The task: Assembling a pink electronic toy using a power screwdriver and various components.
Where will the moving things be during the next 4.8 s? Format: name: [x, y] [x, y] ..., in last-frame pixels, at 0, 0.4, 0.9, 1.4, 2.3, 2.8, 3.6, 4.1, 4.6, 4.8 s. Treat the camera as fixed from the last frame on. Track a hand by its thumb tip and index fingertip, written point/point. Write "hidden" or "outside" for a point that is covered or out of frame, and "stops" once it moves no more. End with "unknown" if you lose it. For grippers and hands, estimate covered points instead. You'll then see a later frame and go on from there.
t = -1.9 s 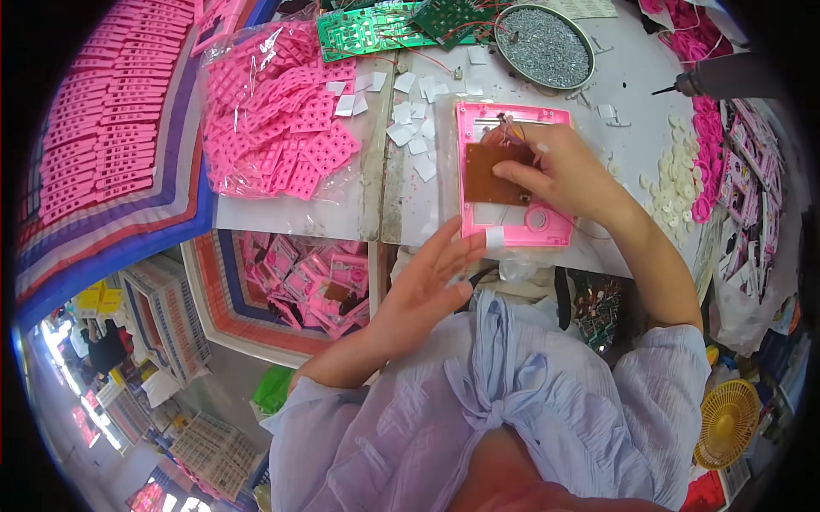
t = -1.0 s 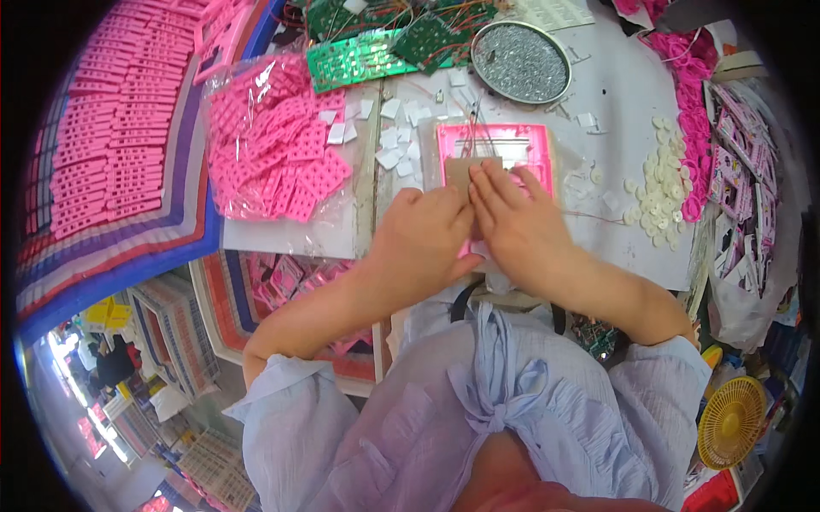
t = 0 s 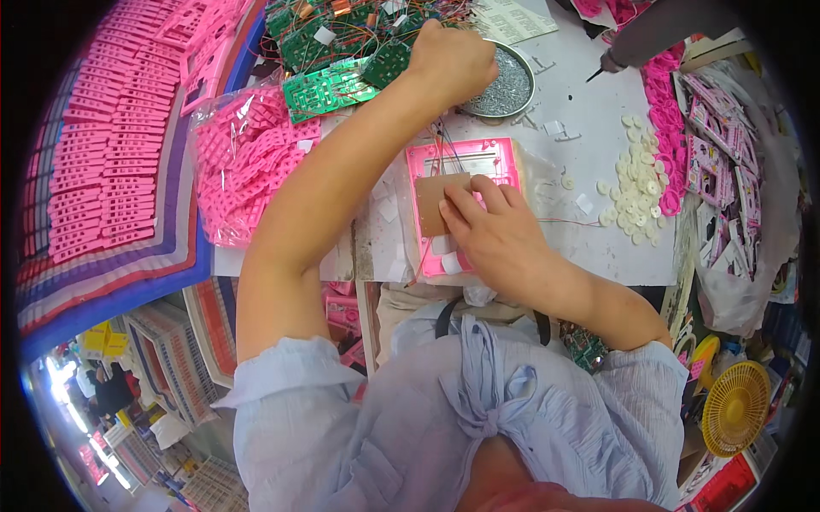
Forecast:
gray power screwdriver: [666, 26] [653, 29] [637, 33] [582, 189] [554, 194] [678, 197] [679, 252] [670, 231] [576, 155] [569, 165]
left hand: [486, 64]/[472, 66] [434, 225]/[439, 218] [449, 232]/[446, 228] [452, 233]/[447, 226] [438, 242]/[448, 187] [492, 70]/[489, 73] [457, 237]/[467, 240] [458, 240]/[448, 240] [455, 244]/[444, 236] [451, 238]/[447, 231]
right hand: [473, 240]/[452, 201] [507, 223]/[467, 191] [601, 24]/outside [468, 221]/[487, 179] [446, 230]/[460, 189] [616, 191]/[622, 154] [636, 316]/[637, 225] [593, 259]/[599, 198] [465, 171]/[487, 153] [453, 176]/[477, 163]

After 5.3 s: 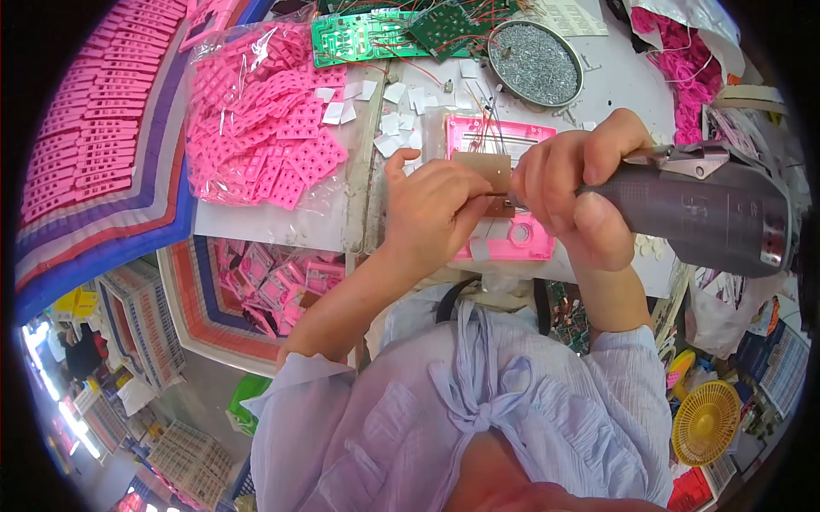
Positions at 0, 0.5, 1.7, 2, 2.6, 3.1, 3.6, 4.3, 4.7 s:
gray power screwdriver: [669, 209] [615, 136] [742, 80] stops
small copper pad with white backing: [479, 250] [479, 250] [477, 226] [475, 223] [474, 220] [476, 223] [489, 227] [481, 218] [475, 224]
left hand: [483, 198]/[482, 195] [430, 193]/[408, 157] [461, 224]/[461, 221] [459, 226]/[457, 217] [452, 221]/[454, 212] [458, 230]/[459, 223] [469, 233]/[472, 225] [467, 225]/[474, 202] [461, 227]/[470, 208]
right hand: [587, 208]/[600, 168] [489, 143]/[514, 125] [488, 224]/[482, 206] [486, 222]/[482, 209] [490, 218]/[483, 196] [489, 221]/[488, 202] [495, 238]/[499, 227] [488, 246]/[489, 232] [487, 251]/[483, 234]

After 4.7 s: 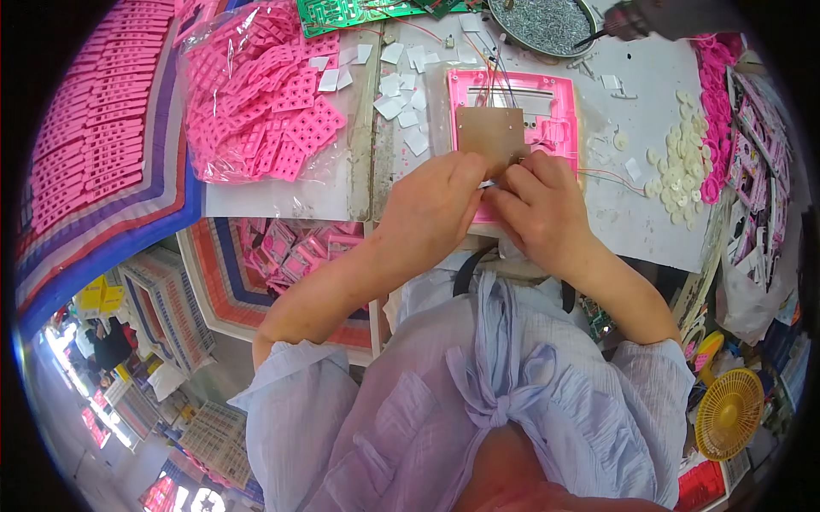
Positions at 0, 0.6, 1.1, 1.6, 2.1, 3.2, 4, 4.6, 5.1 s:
left hand: [474, 189]/[481, 167] [442, 211]/[433, 177] [428, 196]/[435, 178] [432, 170]/[438, 146] [491, 198]/[481, 134] [486, 212]/[495, 198] [507, 238]/[554, 222] [511, 241]/[548, 223] [486, 88]/[476, 61]
right hand: [503, 214]/[497, 196] [506, 227]/[491, 189] [500, 222]/[483, 189] [496, 220]/[481, 184] [531, 205]/[515, 182] [562, 233]/[566, 222] [564, 227]/[561, 212] [508, 97]/[524, 92] [522, 105]/[527, 105]

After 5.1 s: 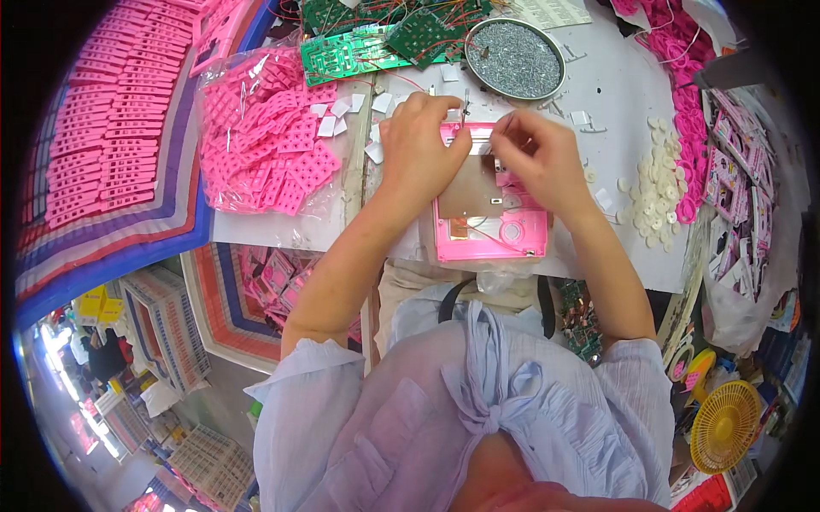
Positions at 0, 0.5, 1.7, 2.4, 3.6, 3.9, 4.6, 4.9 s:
left hand: [465, 132]/[457, 108] [472, 134]/[484, 121] [502, 170]/[497, 167] [494, 153]/[484, 144] [491, 153]/[488, 148] [487, 152]/[489, 145] [483, 154]/[479, 145] [493, 132]/[491, 124]
right hand: [495, 147]/[500, 147] [505, 118]/[486, 86] [514, 191]/[518, 183] [512, 166]/[516, 157] [513, 168]/[515, 156] [522, 185]/[511, 172] [512, 186]/[498, 163] [526, 187]/[510, 167]

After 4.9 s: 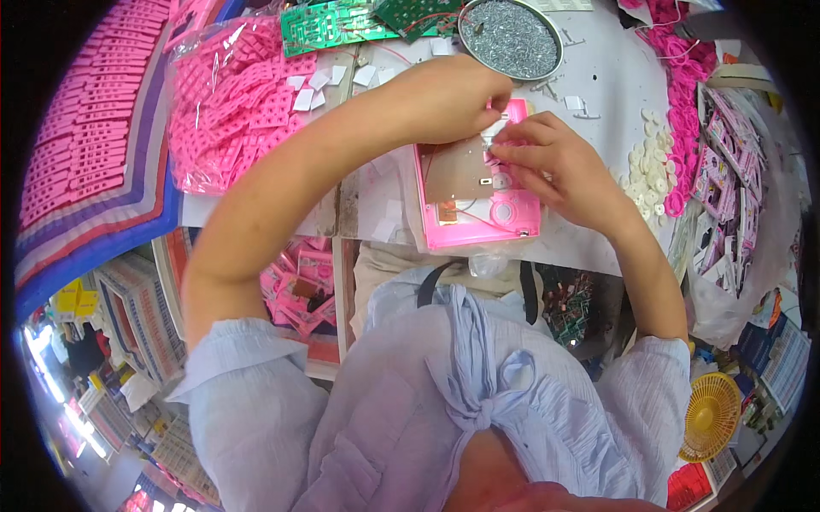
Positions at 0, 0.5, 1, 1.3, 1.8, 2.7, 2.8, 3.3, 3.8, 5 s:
black plastic module: hidden hidden hidden hidden hidden [605, 178] [605, 178] [644, 208] [565, 182] [475, 131]
left hand: [484, 111]/[483, 103] [457, 97]/[444, 84] [466, 117]/[464, 111] [467, 130]/[470, 123] [463, 157]/[473, 146] [460, 152]/[463, 142] [458, 152]/[460, 142] [452, 153]/[454, 143] [452, 149]/[456, 140] [440, 133]/[435, 123]
right hand: [516, 170]/[501, 148] [513, 163]/[501, 147] [486, 111]/[487, 102] [497, 133]/[482, 115] [589, 17]/[595, 13] [624, 109]/[611, 68] [635, 121]/[620, 80] [636, 224]/[638, 172] [583, 172]/[567, 141] [506, 154]/[489, 109]

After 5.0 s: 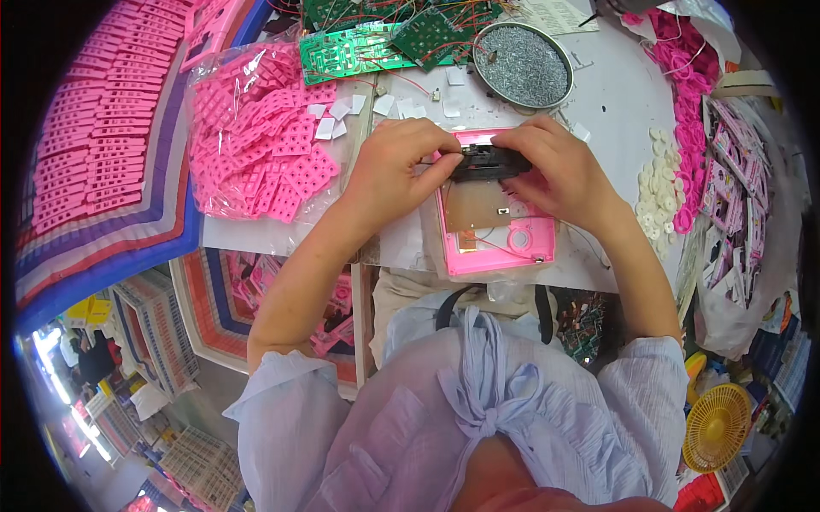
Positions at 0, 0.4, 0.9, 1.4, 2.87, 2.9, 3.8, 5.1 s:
gray power screwdriver: [634, 5] [634, 5] [634, 5] [634, 5] [731, 103] [727, 107] [672, 268] [675, 202]
black plastic module: [491, 163] [493, 189] [493, 195] [488, 191] stops
left hand: [456, 165]/[452, 154] [467, 177]/[468, 166] [459, 195]/[465, 183] [466, 179]/[465, 171] [527, 76]/[519, 73] [527, 72]/[523, 70] [495, 232]/[501, 222] [471, 218]/[473, 177]
right hand: [520, 183]/[503, 140] [526, 208]/[505, 158] [525, 212]/[498, 177] [524, 209]/[495, 170] [737, 96]/[728, 61] [728, 94]/[717, 54] [644, 322]/[654, 232] [600, 201]/[600, 131]

